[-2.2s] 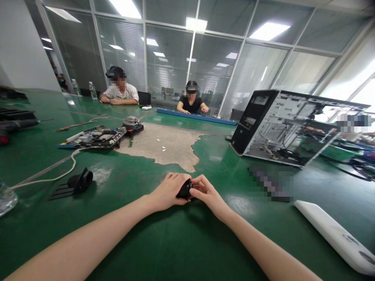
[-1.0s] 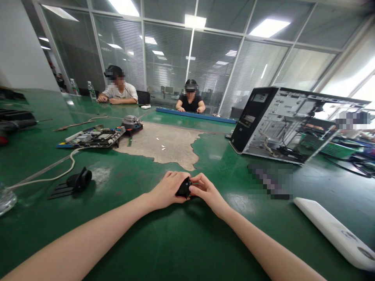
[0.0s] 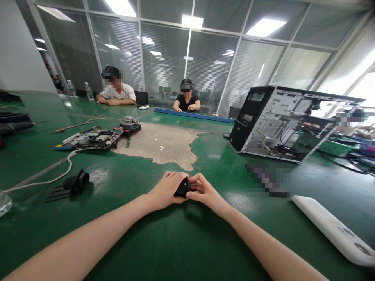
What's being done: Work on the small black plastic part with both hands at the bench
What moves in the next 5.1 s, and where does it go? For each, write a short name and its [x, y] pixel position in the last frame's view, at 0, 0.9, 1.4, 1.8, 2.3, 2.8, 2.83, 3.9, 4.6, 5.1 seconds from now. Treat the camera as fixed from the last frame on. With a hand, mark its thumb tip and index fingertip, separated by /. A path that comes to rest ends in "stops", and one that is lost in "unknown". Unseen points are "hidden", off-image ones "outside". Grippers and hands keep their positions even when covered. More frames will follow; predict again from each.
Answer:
right hand: [189, 195]/[192, 184] [189, 187]/[189, 181] [189, 188]/[191, 183] [189, 194]/[190, 184] [189, 194]/[190, 184] [189, 190]/[189, 182] [189, 191]/[190, 182] [189, 189]/[189, 182] [188, 195]/[190, 183] [188, 189]/[190, 181]

